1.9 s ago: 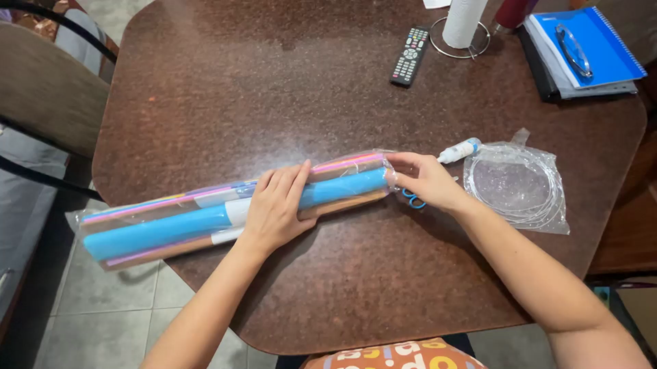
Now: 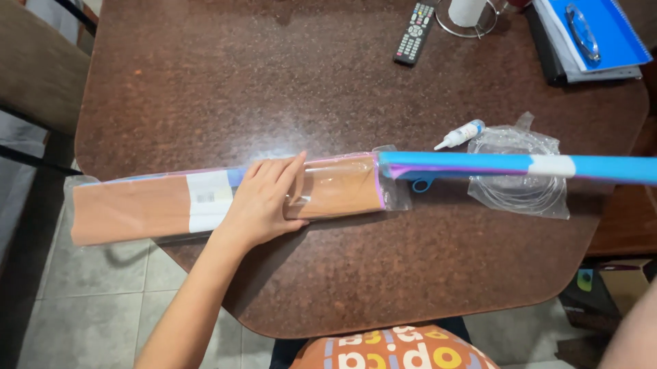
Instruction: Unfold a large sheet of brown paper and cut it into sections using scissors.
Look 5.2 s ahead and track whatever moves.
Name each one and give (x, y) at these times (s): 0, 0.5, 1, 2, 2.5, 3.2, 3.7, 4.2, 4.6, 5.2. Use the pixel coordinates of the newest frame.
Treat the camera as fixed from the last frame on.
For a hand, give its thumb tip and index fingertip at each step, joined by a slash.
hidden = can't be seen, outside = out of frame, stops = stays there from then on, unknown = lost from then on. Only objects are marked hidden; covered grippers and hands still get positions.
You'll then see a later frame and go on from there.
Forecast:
plastic pack of crepe paper: (234, 195) (233, 203) (235, 205) (236, 203) (228, 198) (171, 85) stops
brown paper sheet: (180, 205) (180, 205) (180, 205) (285, 210) (366, 220) (436, 229) (384, 257) (376, 271) (420, 296) (463, 258)
white paper label band: (211, 201) (211, 201) (211, 201) (235, 197) (315, 211) (392, 224) (359, 234) (331, 217) (332, 240) (285, 139)
left hand: (303, 228)/(303, 153) (299, 229)/(304, 167) (302, 236)/(311, 171) (303, 237)/(306, 166) (288, 231)/(304, 184) (160, 143)/(175, 103) (360, 268)/(359, 192) (364, 275)/(391, 211) (350, 260)/(366, 204) (305, 159)/(312, 103)

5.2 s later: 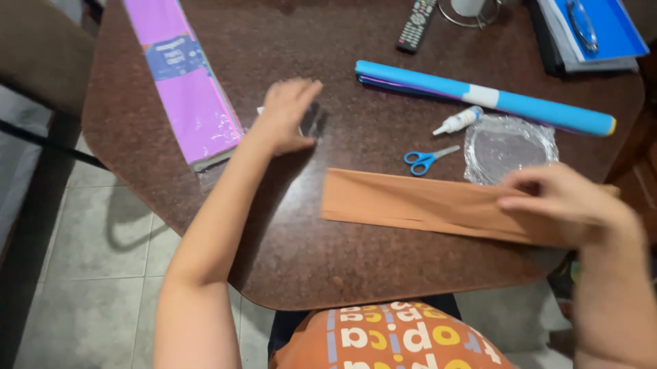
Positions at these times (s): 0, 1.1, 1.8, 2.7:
brown paper sheet: (467, 208) (384, 205) (384, 206) (379, 208)
white paper label band: (293, 121) (284, 105) stops
small glue bottle: (459, 121) (426, 98) (385, 91) (385, 91)
blue-handled scissors: (428, 159) (428, 159) (428, 159) (447, 121)
clear bag of coiled wire: (510, 149) (510, 149) (516, 147) (533, 144)
left hand: (311, 143)/(319, 86) (383, 223)/(390, 191) (383, 223)/(388, 194) (370, 194)/(372, 193)
right hand: (505, 207)/(503, 204) (426, 100)/(441, 86) (501, 171)/(499, 153) (449, 147)/(452, 125)

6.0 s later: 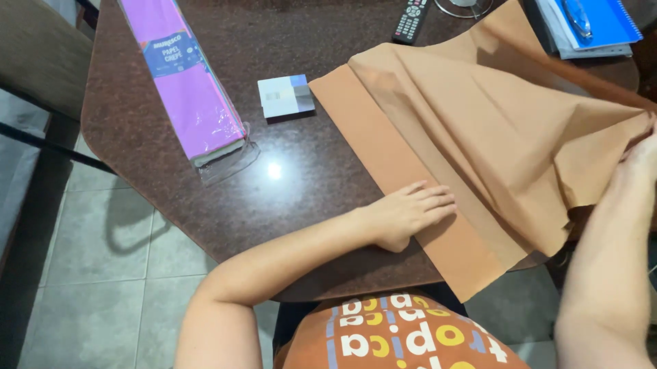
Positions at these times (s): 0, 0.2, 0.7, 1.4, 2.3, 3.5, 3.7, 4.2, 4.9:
brown paper sheet: (483, 149) (485, 145) (473, 164) (436, 154) (333, 155) (323, 170) (324, 168) (323, 171) (333, 178)
left hand: (407, 235)/(455, 209) (424, 232)/(444, 197) (383, 215)/(407, 199) (278, 181)/(270, 185) (327, 174)/(330, 130) (289, 218)/(284, 160) (285, 219)/(281, 162) (285, 217)/(284, 156) (331, 212)/(330, 146)
right hand: (648, 113)/(632, 107) (642, 123)/(643, 127) (638, 138)/(643, 143) (603, 153)/(618, 149) (430, 150)/(458, 146) (451, 139)/(461, 127) (445, 132)/(457, 124) (480, 191)/(479, 187) (505, 102)/(510, 81)

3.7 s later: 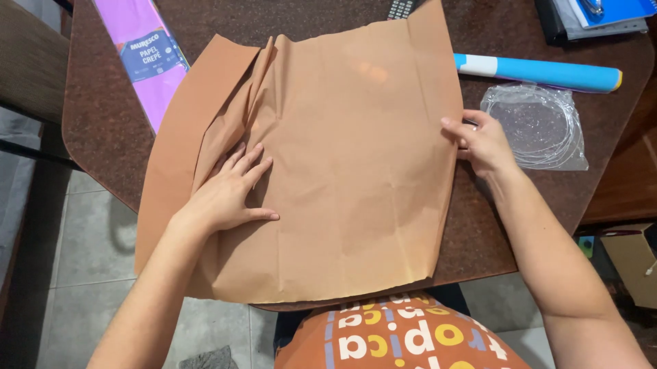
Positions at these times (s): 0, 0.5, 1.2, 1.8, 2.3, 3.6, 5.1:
brown paper sheet: (313, 166) (312, 171) (321, 178) (300, 180) (293, 181) (260, 192) (283, 177)
blue-handled scissors: hidden hidden hidden (441, 102) hidden (475, 86) (479, 85)
left hand: (274, 222)/(268, 162) (274, 220)/(270, 157) (321, 213)/(318, 144) (294, 203)/(288, 142) (285, 203)/(271, 149) (300, 147)/(293, 147) (307, 177)/(282, 129)
right hand: (441, 124)/(454, 114) (477, 187)/(476, 182) (505, 90)/(510, 66) (443, 111)/(450, 101) (408, 105)/(428, 93) (331, 127)/(314, 116) (497, 75)/(488, 69)

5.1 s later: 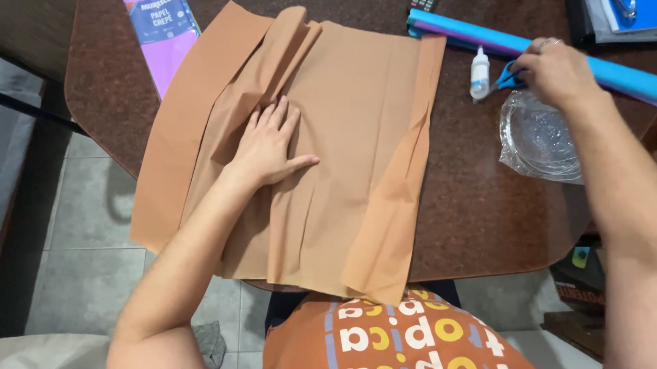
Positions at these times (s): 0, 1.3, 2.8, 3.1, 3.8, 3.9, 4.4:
brown paper sheet: (293, 159) (274, 141) (290, 146) (285, 150) stops
blue-handled scissors: (503, 82) (331, 174) (487, 145) stops
left hand: (317, 160)/(295, 109) (308, 145)/(275, 103) (417, 121)/(415, 99) (395, 123)/(388, 86) stops
right hand: (520, 74)/(512, 67) (347, 160)/(348, 154) (459, 91)/(455, 85) (433, 58)/(430, 39) (399, 48)/(409, 54) (389, 46)/(408, 55) (397, 40)/(425, 22)

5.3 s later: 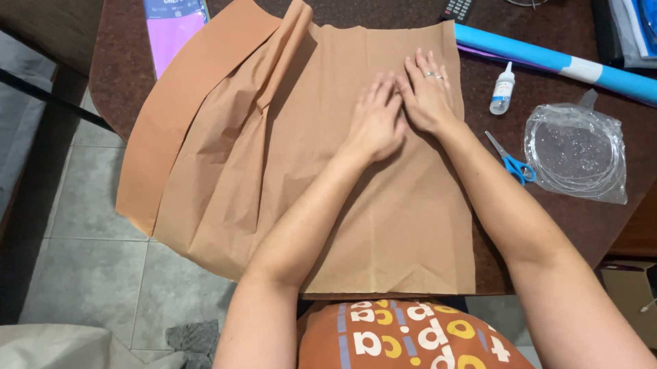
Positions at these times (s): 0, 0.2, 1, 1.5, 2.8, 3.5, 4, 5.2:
blue-handled scissors: (512, 163) (512, 163) (512, 163) (512, 163) (510, 181) (414, 298) (393, 283) (391, 277)
left hand: (405, 123)/(405, 88) (405, 119)/(393, 84) (406, 117)/(393, 83) (354, 93)/(327, 61) (366, 265)/(364, 263) (374, 254)/(368, 261) (375, 265)/(373, 265) (379, 274)/(375, 275)
right hand: (399, 79)/(408, 57) (399, 84)/(414, 55) (426, 243)/(444, 188) (441, 200)/(451, 156) (521, 193)/(528, 194) (423, 305)/(415, 341) (395, 293)/(390, 323) (392, 289)/(391, 314)

